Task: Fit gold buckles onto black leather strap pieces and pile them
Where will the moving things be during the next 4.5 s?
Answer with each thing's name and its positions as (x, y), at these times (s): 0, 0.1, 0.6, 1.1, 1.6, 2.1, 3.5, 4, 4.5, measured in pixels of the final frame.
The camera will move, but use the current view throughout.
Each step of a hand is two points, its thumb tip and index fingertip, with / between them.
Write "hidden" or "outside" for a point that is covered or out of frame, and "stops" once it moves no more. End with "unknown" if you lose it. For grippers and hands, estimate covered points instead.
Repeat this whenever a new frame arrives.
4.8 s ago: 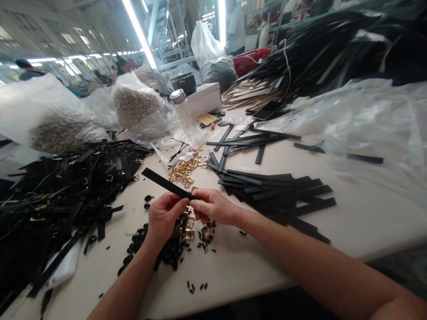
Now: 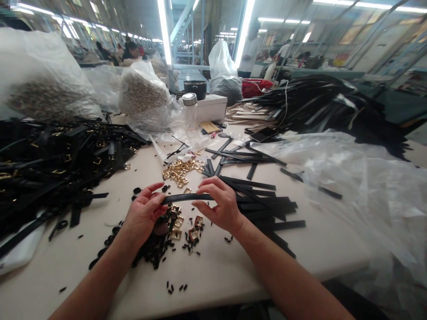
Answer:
black leather strap: (189, 197) (186, 185) (200, 209) (189, 205) (193, 207) (190, 210) (187, 208) (196, 201) (195, 199)
small black keeper loop: hidden hidden hidden hidden hidden hidden (131, 185) (147, 187) (173, 199)
left hand: (166, 193)/(162, 183) (161, 191)/(155, 181) (180, 206)/(182, 198) (169, 197)/(165, 196) (176, 202)/(174, 198) (180, 208)/(185, 208) (134, 185)/(135, 181) (144, 189)/(149, 187) (178, 204)/(173, 199)
right hand: (193, 202)/(197, 198) (197, 197)/(202, 206) (194, 200)/(197, 216) (189, 212)/(190, 211) (184, 209)/(188, 209) (184, 210)/(190, 212) (188, 209)/(190, 213) (191, 201)/(193, 203) (191, 205)/(189, 202)

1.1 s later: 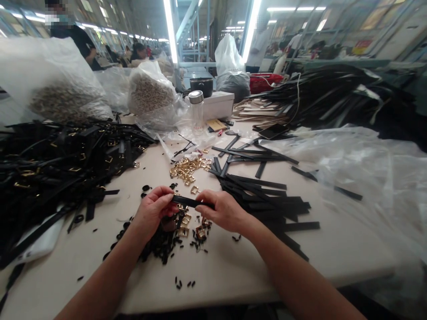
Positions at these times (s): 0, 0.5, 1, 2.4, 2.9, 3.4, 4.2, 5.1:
black leather strap: (195, 204) (200, 206) (197, 208) (194, 206) (202, 200) (202, 197) (195, 197) (196, 204)
small black keeper loop: hidden hidden hidden (140, 183) (154, 185) (180, 197) (186, 196) hidden
left hand: (176, 195)/(172, 194) (183, 200)/(181, 196) (187, 206)/(192, 206) (143, 183)/(144, 179) (152, 187)/(157, 184) (185, 202)/(180, 197) (190, 196)/(186, 202) (197, 210)/(199, 201)
right hand: (196, 210)/(197, 209) (191, 207)/(195, 207) (191, 208)/(196, 210) (195, 207)/(197, 211) (198, 200)/(200, 202) (198, 203)/(195, 200) (201, 197)/(201, 200) (202, 202)/(192, 187)

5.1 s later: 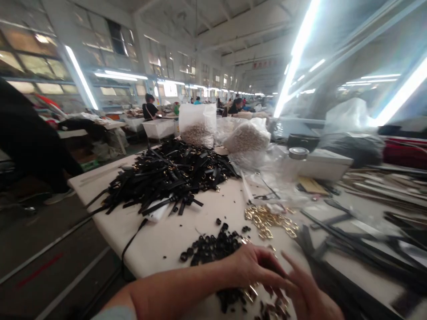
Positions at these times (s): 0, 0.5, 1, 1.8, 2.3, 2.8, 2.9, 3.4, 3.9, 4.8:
black leather strap: (284, 278) (289, 286) (284, 270) (293, 269) (291, 267) (286, 270) (286, 271) (286, 269) (290, 270) (300, 260)
gold buckle: hidden hidden hidden (254, 218) (268, 240) (267, 249) (266, 249) (267, 249) (273, 252) (269, 248)
left hand: (291, 289)/(286, 277) (287, 284)/(278, 262) (270, 252)/(266, 246) (256, 224)/(252, 220) (272, 247)/(264, 240) (272, 248)/(263, 243) (271, 247)/(263, 242) (271, 248)/(263, 244) (272, 253)/(270, 253) (273, 246)/(264, 245)
right hand: (291, 281)/(284, 253) (276, 280)/(275, 257) (287, 278)/(286, 276) (292, 273)/(291, 271) (288, 270)/(287, 268) (284, 274)/(281, 271) (284, 275)/(281, 271) (286, 274)/(282, 272) (285, 276)/(285, 281) (296, 266)/(292, 267)

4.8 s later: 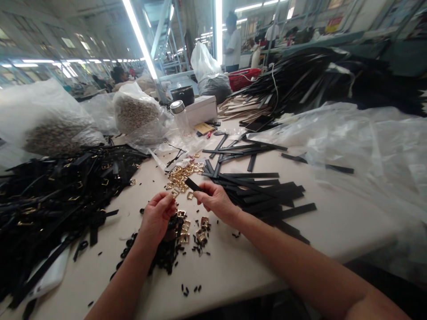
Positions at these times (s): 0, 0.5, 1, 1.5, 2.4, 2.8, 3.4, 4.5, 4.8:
black leather strap: (195, 188) (198, 194) (193, 200) (193, 203) (194, 201) (196, 200) (192, 202) stops
gold buckle: (174, 198) (188, 202) (187, 206) (186, 208) (178, 196) (187, 196) (189, 196) (189, 196) (192, 200)
left hand: (174, 195)/(172, 198) (189, 202)/(185, 207) (190, 207)/(187, 213) (186, 204)/(187, 202) (174, 195)/(173, 197) (180, 201)/(179, 199) (178, 199)/(177, 200) (187, 201)/(186, 201) (184, 202)/(188, 199)
right hand: (193, 194)/(194, 196) (191, 200)/(193, 202) (191, 207)/(196, 209) (193, 208)/(194, 209) (193, 201)/(197, 208) (192, 201)/(196, 208) (192, 205)/(192, 210) (190, 204)/(194, 212) (191, 202)/(199, 211)

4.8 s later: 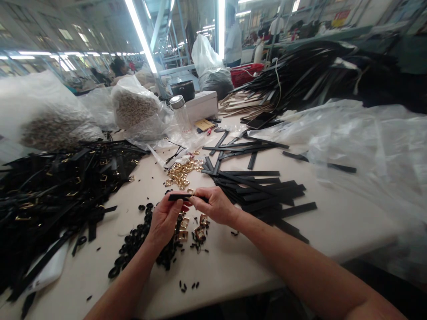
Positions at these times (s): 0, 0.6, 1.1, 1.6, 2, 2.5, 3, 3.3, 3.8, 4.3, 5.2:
black leather strap: (189, 197) (182, 208) (187, 202) (188, 205) (200, 192) (192, 181) (189, 173) (184, 174) (179, 181) (184, 181) (179, 183)
small black keeper loop: hidden hidden hidden hidden (197, 194) (191, 180) (190, 180) (189, 181) (186, 190) (188, 188) (185, 191)
small black keeper loop: hidden hidden hidden hidden hidden hidden hidden hidden (165, 197) (174, 190) (183, 194)
left hand: (182, 199)/(187, 197) (194, 213)/(191, 198) (181, 202)/(190, 196) (181, 204)/(180, 197) (184, 208)/(181, 209) (186, 201)/(187, 201) (193, 203)/(194, 203) (148, 187)/(149, 186) (166, 194)/(167, 197) (175, 192)/(173, 196) (182, 195)/(179, 191)
right hand: (190, 199)/(198, 209) (186, 209)/(196, 217) (190, 203)/(191, 212) (190, 197)/(190, 202) (198, 191)/(192, 191) (184, 208)/(180, 198) (190, 193)/(186, 197) (194, 186)/(193, 197) (189, 196)/(193, 206) (190, 195)/(191, 203) (190, 200)/(193, 208)

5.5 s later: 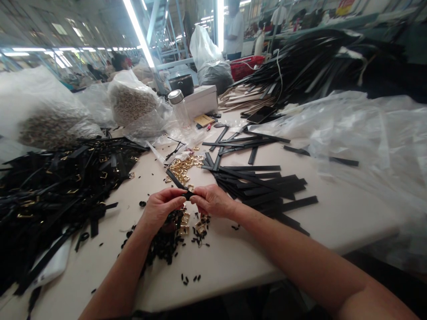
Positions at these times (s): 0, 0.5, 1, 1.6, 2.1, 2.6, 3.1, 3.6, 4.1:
black leather strap: (180, 184) (180, 186) (181, 182) (180, 178) (171, 185) (168, 187) (170, 187) hidden hidden
left hand: (187, 198)/(186, 193) (185, 202)/(183, 198) (189, 198)/(186, 192) (190, 201)/(192, 197) (182, 190)/(180, 191) (187, 193)/(186, 191) (184, 191)/(185, 193) (39, 178)/(46, 188) outside
right hand: (191, 199)/(194, 206) (190, 204)/(196, 210) (190, 198)/(192, 204) (189, 204)/(188, 205) (192, 198)/(191, 203) (190, 199)/(190, 206) (188, 193)/(188, 199) (193, 192)/(193, 192) (196, 195)/(196, 193)

